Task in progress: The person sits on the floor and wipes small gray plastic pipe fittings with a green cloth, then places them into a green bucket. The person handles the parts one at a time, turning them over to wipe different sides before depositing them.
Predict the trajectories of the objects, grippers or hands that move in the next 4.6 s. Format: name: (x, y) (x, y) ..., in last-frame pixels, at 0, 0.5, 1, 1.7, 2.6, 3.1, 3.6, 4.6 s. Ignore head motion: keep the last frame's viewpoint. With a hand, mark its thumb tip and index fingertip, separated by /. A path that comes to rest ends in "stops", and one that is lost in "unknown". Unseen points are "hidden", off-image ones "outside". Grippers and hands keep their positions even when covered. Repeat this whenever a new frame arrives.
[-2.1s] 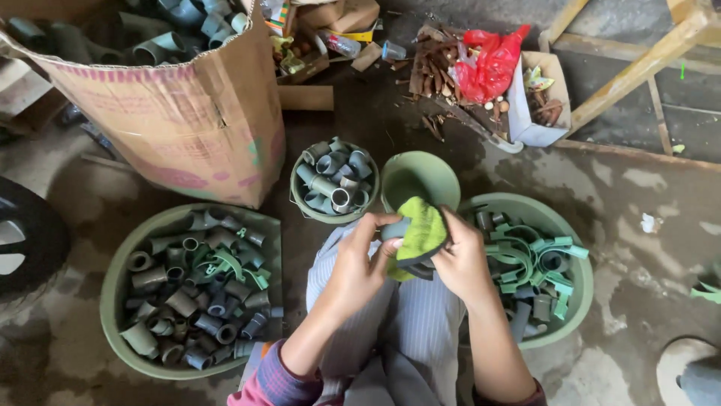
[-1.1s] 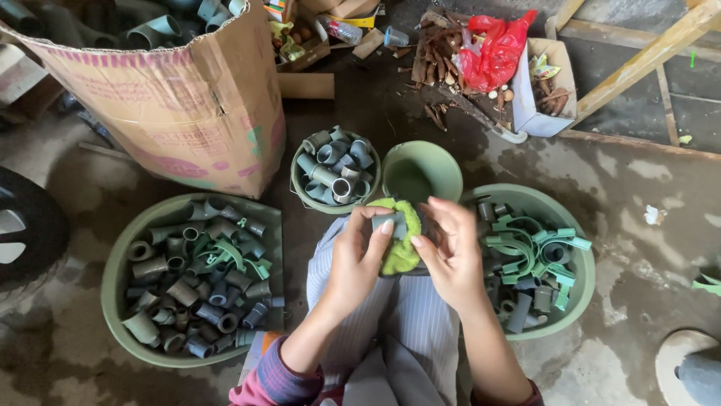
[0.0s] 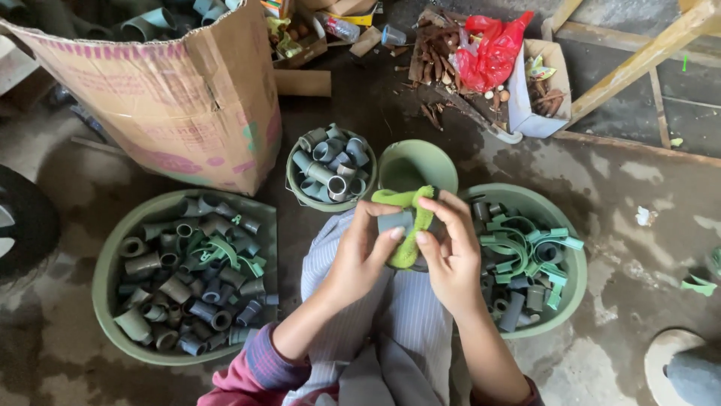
green and dark gray cloth: (415, 229) (409, 240) (414, 253) (399, 242) (398, 239) (403, 248) stops
blue-gray threaded pipe fitting: (394, 223) (394, 224) (403, 236) (377, 231) (379, 229) (397, 221) (394, 222) (402, 227)
left hand: (399, 229)/(398, 209) (398, 221)/(401, 207) (417, 256)/(417, 226) (366, 224)/(373, 201) (379, 222)/(382, 203) (402, 237)/(400, 210) (380, 220)/(385, 211) (395, 240)/(395, 213)
right hand: (422, 232)/(424, 201) (419, 240)/(423, 212) (439, 225)/(427, 215) (392, 241)/(413, 211) (414, 225)/(433, 216) (418, 232)/(440, 220) (407, 236)/(436, 213) (415, 237)/(455, 212)

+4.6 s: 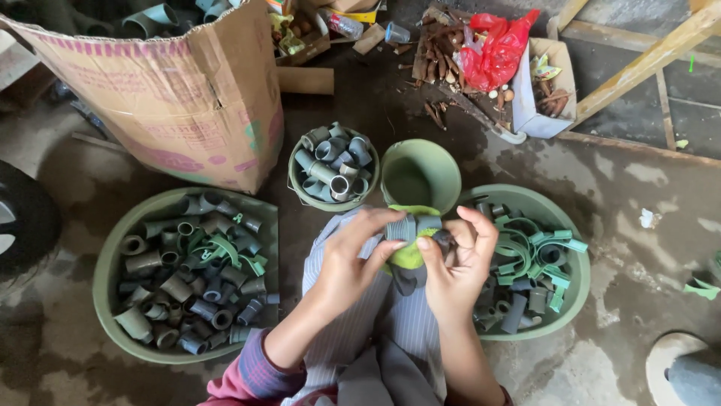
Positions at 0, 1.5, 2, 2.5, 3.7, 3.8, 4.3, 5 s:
green and dark gray cloth: (411, 250) (398, 255) (406, 263) (396, 263) (409, 251) (416, 244) (408, 257) (406, 256)
blue-gray threaded pipe fitting: (410, 228) (388, 236) (397, 237) (388, 237) (396, 222) (399, 223) (399, 223) (384, 221)
left hand: (404, 241)/(403, 214) (388, 245)/(398, 230) (390, 248)/(393, 214) (393, 243)/(393, 226) (402, 230)/(391, 214) (404, 233)/(394, 207) (383, 234)/(377, 199) (393, 239)/(391, 194)
right hand: (423, 238)/(464, 214) (402, 241)/(404, 220) (413, 250)/(417, 230) (400, 247)/(406, 219) (428, 231)/(432, 215) (435, 222)/(436, 205) (413, 238)/(446, 208) (418, 238)/(448, 202)

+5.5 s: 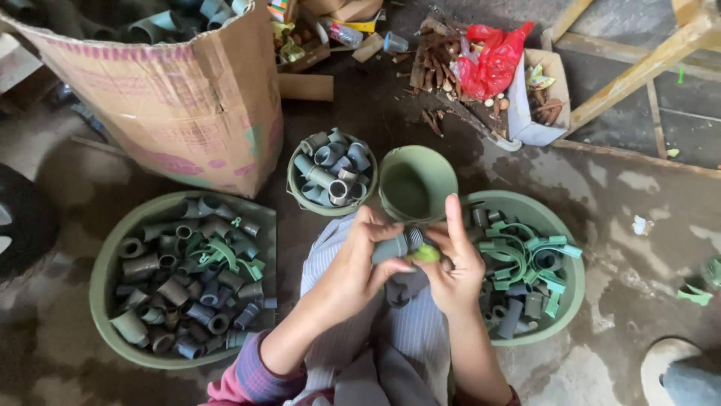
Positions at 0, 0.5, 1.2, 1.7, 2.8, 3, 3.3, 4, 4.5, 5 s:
green and dark gray cloth: (411, 268) (421, 264) (418, 270) (419, 264) (409, 266) (428, 245) (411, 229) (399, 256) (404, 250) (409, 242)
blue-gray threaded pipe fitting: (395, 246) (403, 258) (405, 249) (400, 247) (396, 230) (374, 217) (386, 224) (385, 244) (400, 231) (389, 239)
left hand: (407, 264)/(400, 228) (417, 271)/(416, 238) (417, 262)/(417, 237) (418, 264)/(406, 236) (405, 241)/(384, 191) (375, 225)/(370, 195) (388, 241)/(381, 211) (354, 222)/(377, 215) (368, 219)/(379, 200) (366, 231)/(377, 219)
right hand: (412, 252)/(451, 204) (430, 245)/(446, 212) (434, 238)/(446, 226) (429, 248)/(446, 234) (437, 233)/(439, 222) (457, 244)/(469, 236) (409, 246)/(409, 233) (397, 258)/(410, 238) (403, 245)/(434, 215) (404, 253)/(424, 223)

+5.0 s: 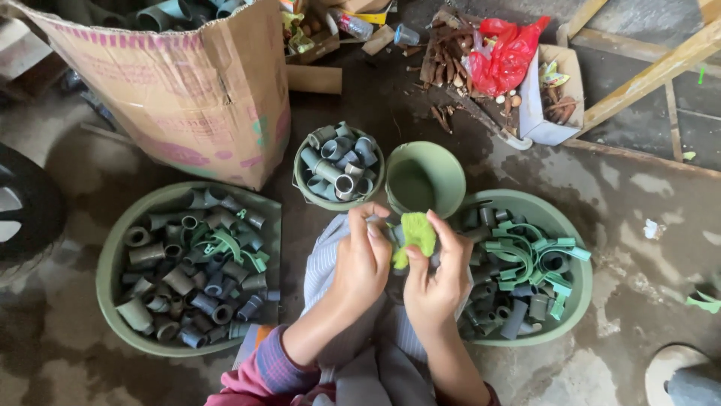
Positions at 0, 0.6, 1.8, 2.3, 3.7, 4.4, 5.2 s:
green and dark gray cloth: (413, 239) (418, 221) (393, 247) (405, 257) (419, 245) (409, 255) (416, 242)
blue-gray threaded pipe fitting: (393, 236) (403, 236) (370, 220) (392, 223) (383, 222) (396, 249) (390, 243)
left hand: (370, 226)/(382, 215) (407, 245)/(393, 221) (344, 212)/(387, 212) (370, 231)/(400, 214) (381, 230)/(391, 200) (373, 235)/(370, 220) (397, 247)/(384, 221)
right hand: (408, 251)/(429, 221) (422, 244)/(439, 209) (392, 252)/(389, 238) (420, 239)/(419, 212) (434, 255)/(430, 246) (411, 259)/(417, 226) (424, 248)/(419, 236)

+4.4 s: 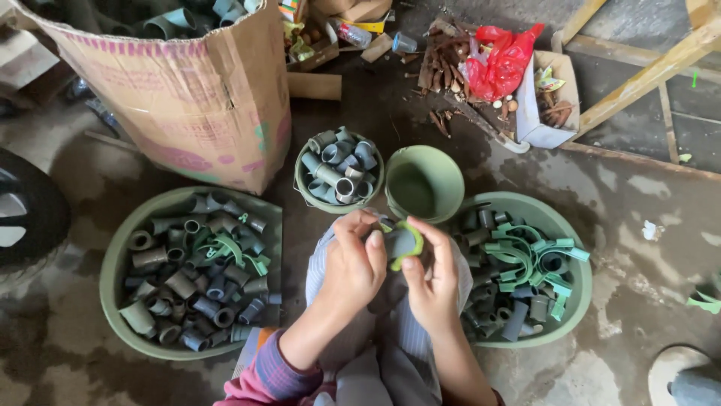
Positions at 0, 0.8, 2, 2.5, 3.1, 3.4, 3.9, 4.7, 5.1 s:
green and dark gray cloth: (408, 248) (415, 235) (416, 248) (396, 240) (381, 231) (386, 180) (365, 168) (296, 210) (276, 218)
blue-gray threaded pipe fitting: (395, 242) (390, 237) (382, 240) (381, 235) (349, 183) (352, 125) (337, 132) hidden hidden
left hand: (372, 228)/(369, 215) (397, 240)/(383, 216) (353, 219)/(372, 208) (374, 232)/(381, 210) (347, 188)/(344, 172) (345, 132)/(340, 136) (346, 151)/(337, 143) (258, 247)/(254, 246) (266, 225)/(257, 223)
right hand: (410, 252)/(416, 219) (422, 241)/(418, 230) (431, 250)/(435, 230) (405, 242)/(392, 223) (355, 201)/(357, 187) (350, 143)/(351, 144) (346, 145)/(349, 153) (267, 214)/(268, 210) (270, 222)/(275, 213)

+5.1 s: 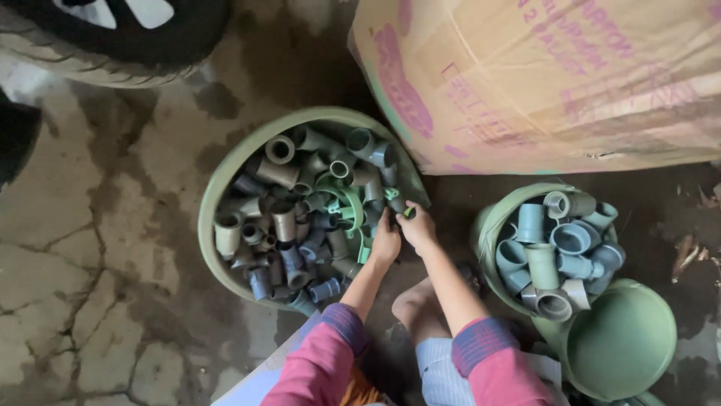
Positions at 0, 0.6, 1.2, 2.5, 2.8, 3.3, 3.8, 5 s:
green and dark gray cloth: (406, 211) (473, 303) outside outside outside outside outside outside
gray-green pipe coupling: hidden (447, 237) outside outside outside outside outside outside
left hand: (396, 224)/(386, 206) (433, 249)/(443, 230) outside outside outside outside outside outside
right hand: (398, 213)/(409, 202) (463, 269)/(464, 238) outside outside outside outside outside outside

